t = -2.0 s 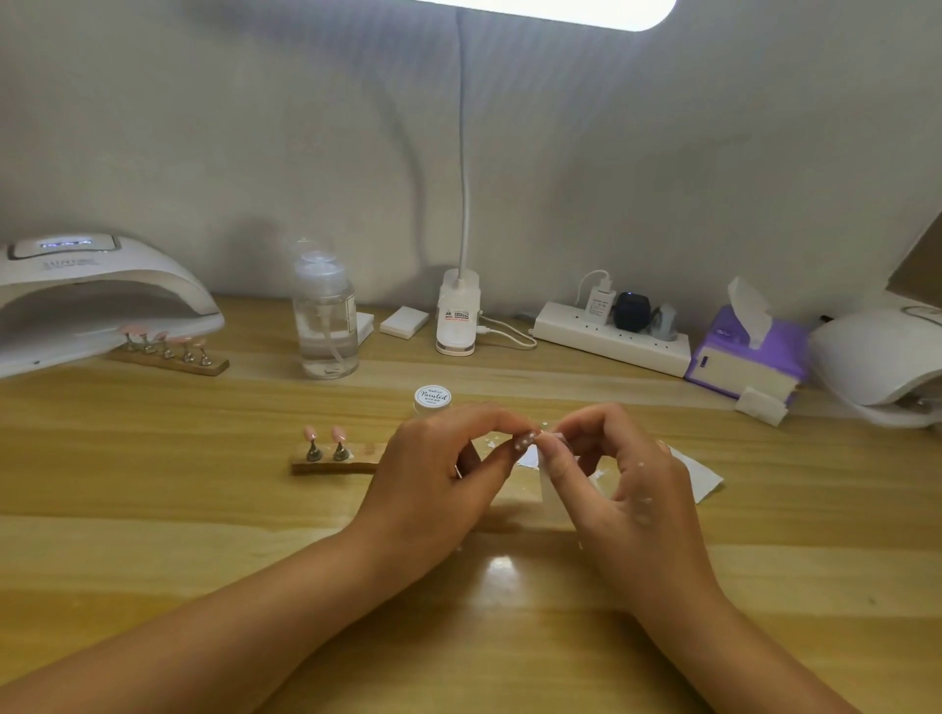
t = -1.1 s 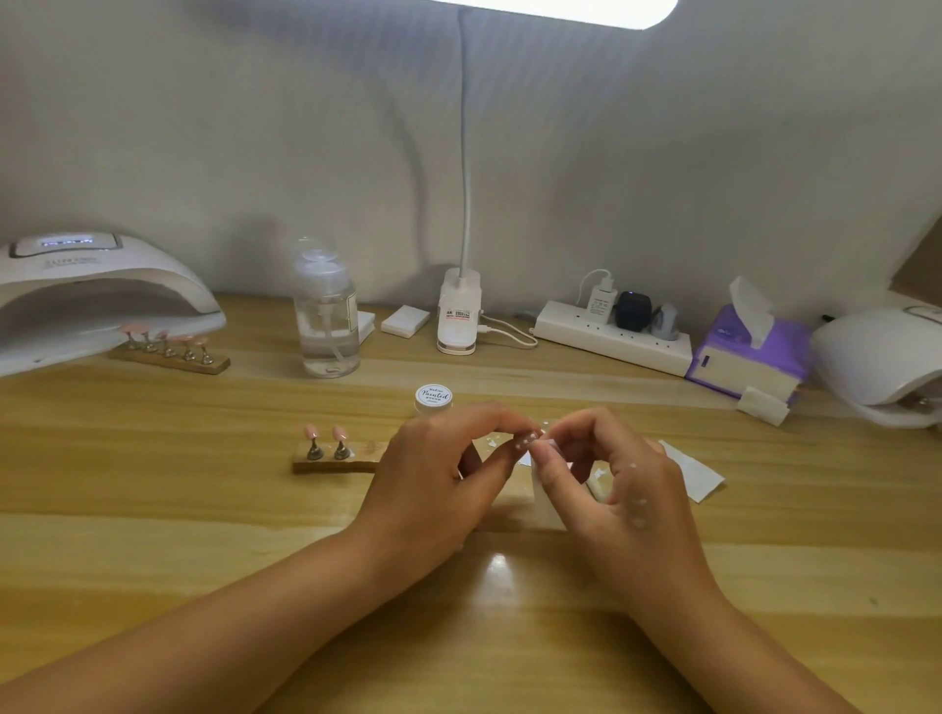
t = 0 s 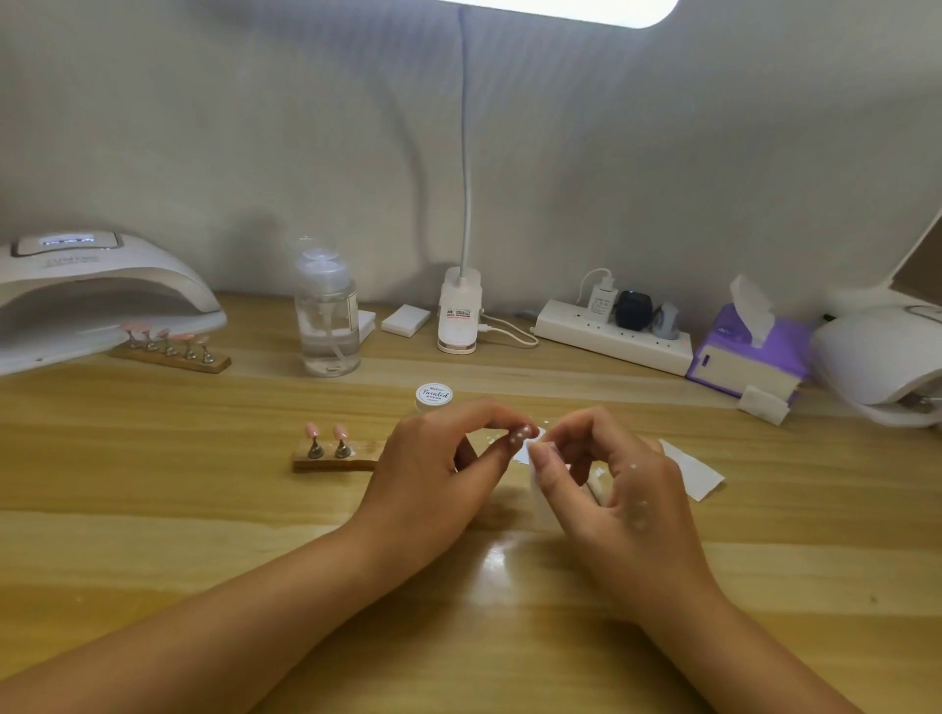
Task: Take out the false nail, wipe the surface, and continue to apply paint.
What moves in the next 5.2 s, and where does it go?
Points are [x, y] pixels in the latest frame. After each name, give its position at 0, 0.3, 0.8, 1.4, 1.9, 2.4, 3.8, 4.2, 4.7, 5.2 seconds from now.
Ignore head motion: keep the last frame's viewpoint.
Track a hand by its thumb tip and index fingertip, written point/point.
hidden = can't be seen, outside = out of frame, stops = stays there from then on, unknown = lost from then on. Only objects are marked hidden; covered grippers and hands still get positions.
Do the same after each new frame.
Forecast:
pink false nail with white dots on metal stand: [521, 434] [525, 439] [527, 442] [528, 433] [361, 331] [386, 429] [395, 436] stops
small white wipe: [540, 478] [544, 494] [548, 496] [663, 424] [667, 450] hidden [675, 462] [681, 450] [561, 424] [589, 461]
left hand: [519, 440]/[539, 427] [517, 445]/[539, 430] [516, 448]/[539, 431] [524, 436]/[537, 431] [382, 355]/[379, 342] [403, 443]/[399, 431] [352, 460]/[352, 433] [364, 420]/[371, 348] [570, 445]/[575, 429] [586, 457]/[584, 447]
right hand: [525, 452]/[541, 460] [523, 451]/[537, 456] [531, 446]/[544, 453] [678, 377]/[672, 381] [650, 416]/[641, 408] [593, 437]/[596, 453] [710, 432]/[709, 420] [716, 424]/[717, 432] [532, 442]/[555, 471] [490, 501]/[545, 420]

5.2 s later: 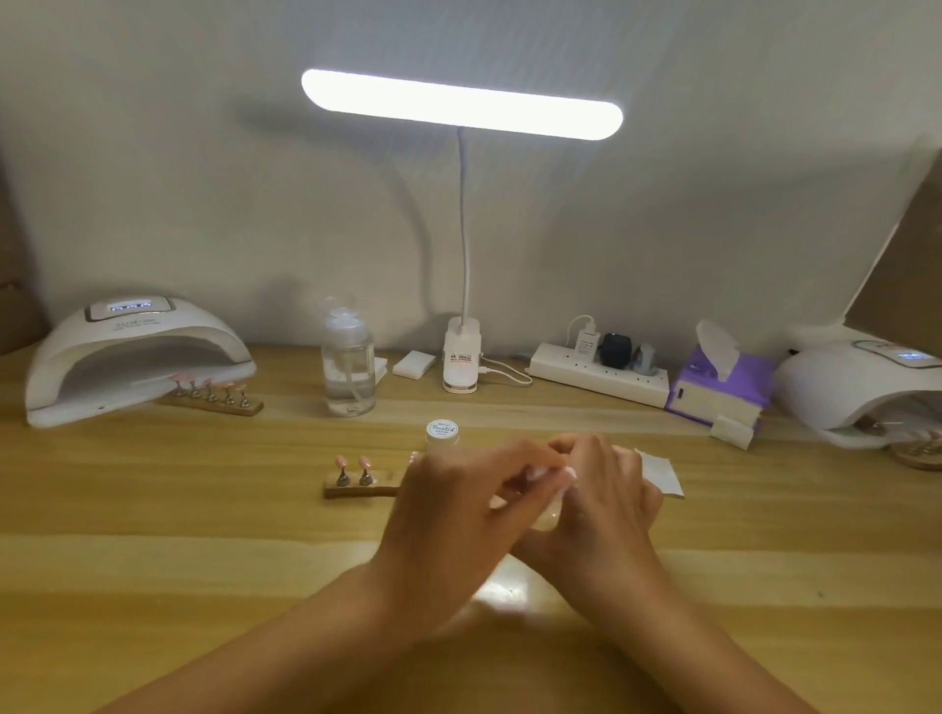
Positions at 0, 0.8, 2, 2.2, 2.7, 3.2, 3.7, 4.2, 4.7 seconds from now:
small white wipe: [567, 474] [602, 498] [624, 542] [628, 550] [591, 499] [637, 521] [530, 445] [626, 438] [626, 443]
left hand: [565, 472]/[564, 464] [599, 511]/[619, 507] [597, 522]/[618, 529] [602, 530]/[620, 538] [570, 493]/[594, 494] [605, 532]/[653, 528] [529, 450]/[528, 427] [325, 493]/[332, 443] [371, 481]/[367, 469]
right hand: [492, 512]/[535, 446] [542, 488]/[579, 445] [555, 490]/[596, 446] [562, 493]/[596, 442] [506, 507]/[548, 450] [578, 492]/[608, 436] [530, 444]/[529, 447] [635, 453]/[637, 455] [568, 482]/[593, 502]

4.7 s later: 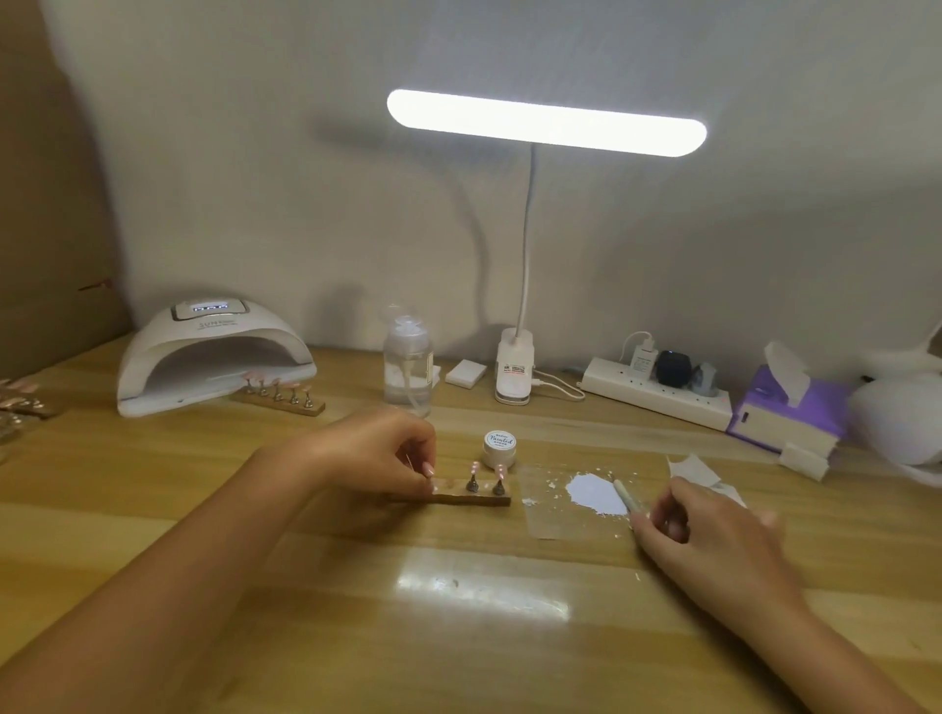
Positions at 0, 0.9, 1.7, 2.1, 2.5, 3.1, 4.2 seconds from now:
pink false nail on metal stand: [428, 473] [576, 526] [580, 525] [599, 513] [594, 519] [588, 508] [591, 525]
white dotting pen: [633, 506] [658, 529] [694, 454] [707, 482] [676, 476] [676, 479] [693, 510]
left hand: [434, 488]/[430, 476] [572, 533]/[570, 524] [581, 532]/[576, 528] [596, 525]/[601, 521] [599, 531]/[600, 527] [593, 516]/[596, 519] [595, 537]/[595, 534]
right hand: [632, 504]/[659, 526] [656, 472]/[656, 520] [673, 462]/[662, 478] [652, 481]/[654, 485] [630, 479]/[626, 485] [628, 479]/[621, 481] [610, 474]/[633, 495]

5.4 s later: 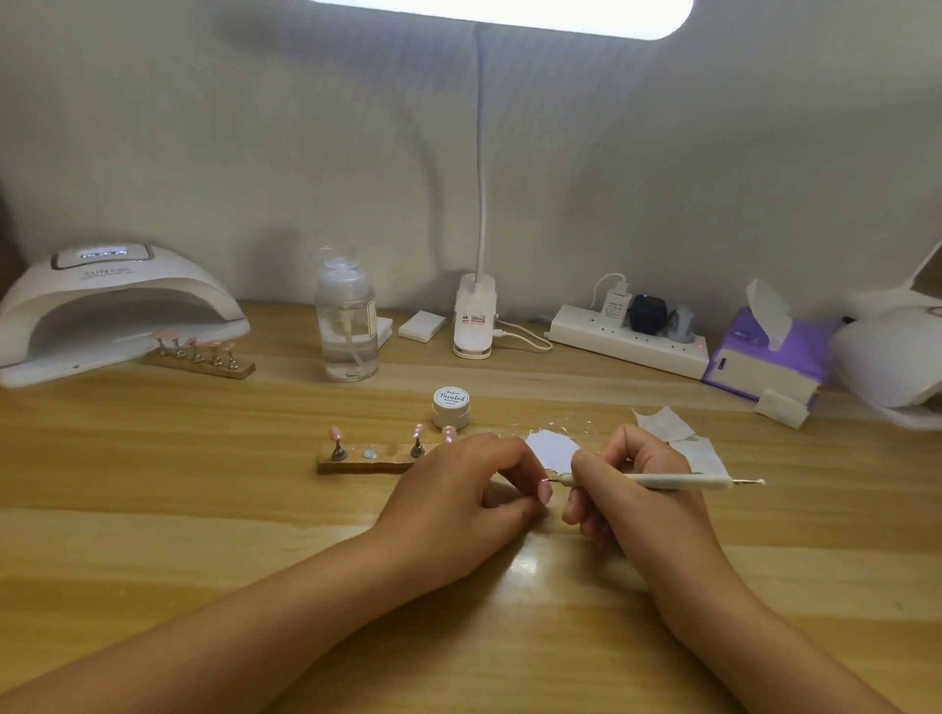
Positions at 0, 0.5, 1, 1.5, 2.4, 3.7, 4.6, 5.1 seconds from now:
white dotting pen: [655, 481] [656, 480] [669, 477] [661, 453] [662, 480] [658, 481] [696, 465] [630, 493]
left hand: [544, 504]/[547, 500] [544, 502]/[544, 500] [543, 502]/[546, 497] [541, 502]/[544, 499] [542, 499]/[548, 498] [540, 496]/[549, 495] [538, 502]/[547, 497] [539, 500]/[545, 454]
right hand: [569, 468]/[594, 478] [571, 466]/[594, 479] [584, 465]/[606, 482] [607, 424]/[612, 440] [576, 470]/[604, 484] [572, 474]/[602, 494] [610, 404]/[633, 422] [616, 464]/[580, 444]

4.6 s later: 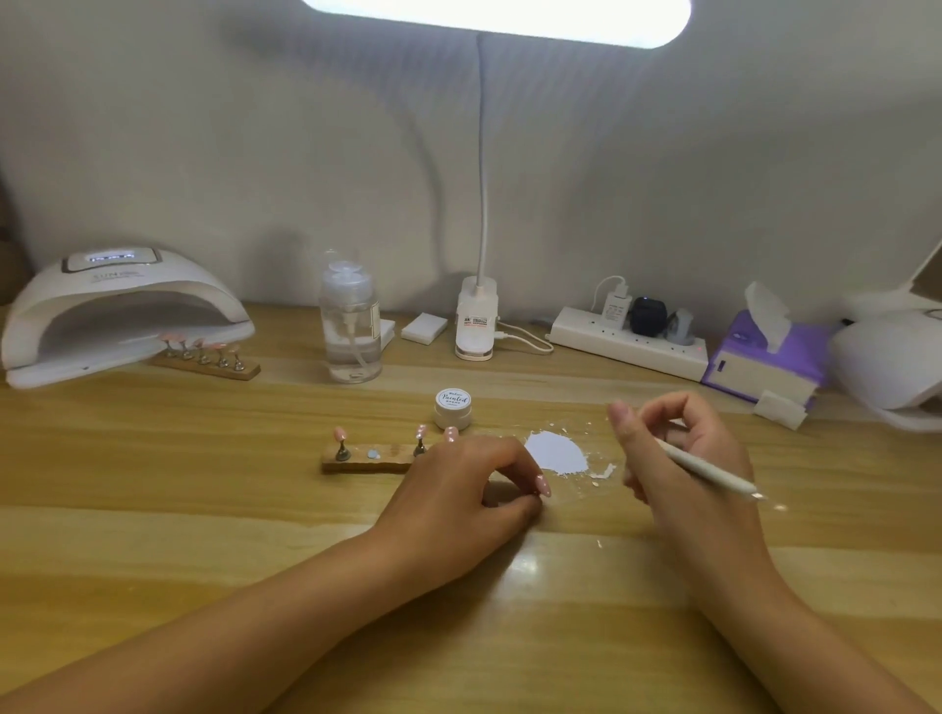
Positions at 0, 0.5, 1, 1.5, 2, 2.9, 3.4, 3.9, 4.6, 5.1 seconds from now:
pink false nail with white dots on metal stand: [421, 437] [421, 437] [421, 437] [428, 444] [519, 443] [522, 440] [530, 445] stops
small white wipe: [662, 422] [662, 422] [664, 431] [664, 431] [699, 407] [539, 469] [541, 483] [543, 493] [546, 505] [549, 502]
white dotting pen: [695, 465] [630, 493] [619, 489] stops
left hand: [539, 501]/[548, 497] [540, 500]/[545, 454] [431, 439]/[405, 422] [440, 436]/[430, 436] [526, 453]/[524, 448] [524, 442]/[540, 428] [523, 449]/[549, 426] [521, 452]/[547, 422] [523, 453]/[547, 433] [531, 450]/[550, 435]
right hand: [609, 405]/[632, 423] [615, 464]/[580, 445] [678, 445]/[667, 411] [657, 441]/[651, 424] [717, 398]/[716, 395] [541, 456]/[545, 448] [543, 456]/[542, 459] [541, 455]/[539, 461] [545, 461]/[540, 473] [551, 453]/[549, 467]

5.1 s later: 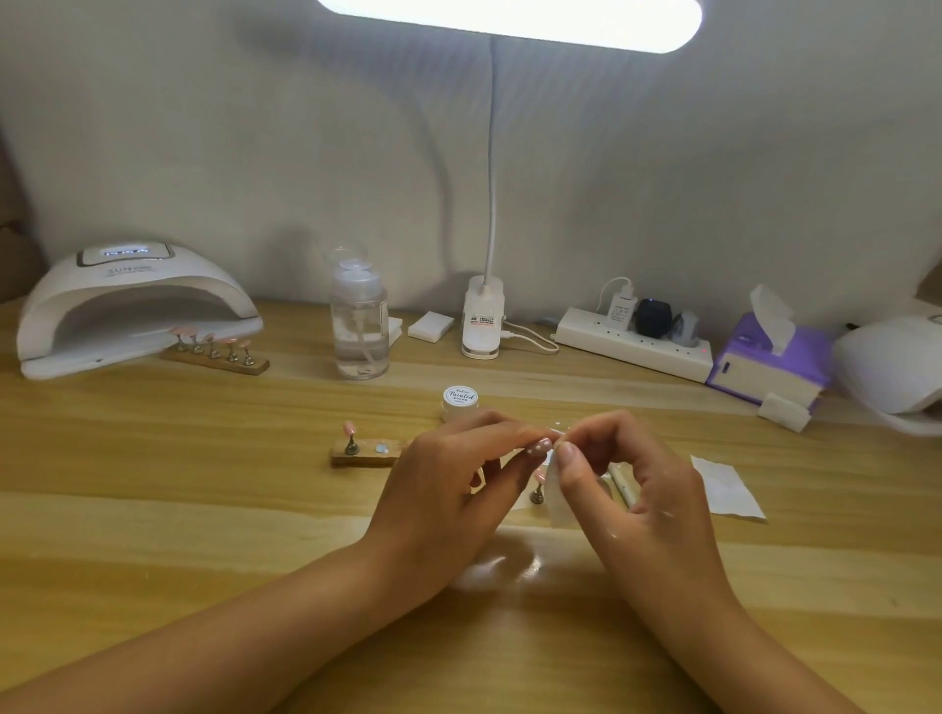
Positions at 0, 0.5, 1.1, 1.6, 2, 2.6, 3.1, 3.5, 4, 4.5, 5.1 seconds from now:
small white wipe: [558, 496] [553, 495] [559, 487] [557, 487] [567, 487] [573, 487] [584, 486] [584, 487] [586, 487] [588, 484] [579, 488]
right hand: [559, 450]/[557, 463] [553, 450]/[550, 463] [561, 448]/[563, 459] [550, 457]/[553, 456] [547, 459]/[553, 462] [543, 463]/[548, 462] [546, 462]/[548, 462] [541, 456]/[549, 464] [546, 456]/[552, 461] [557, 458]/[563, 463] [540, 457]/[551, 465]

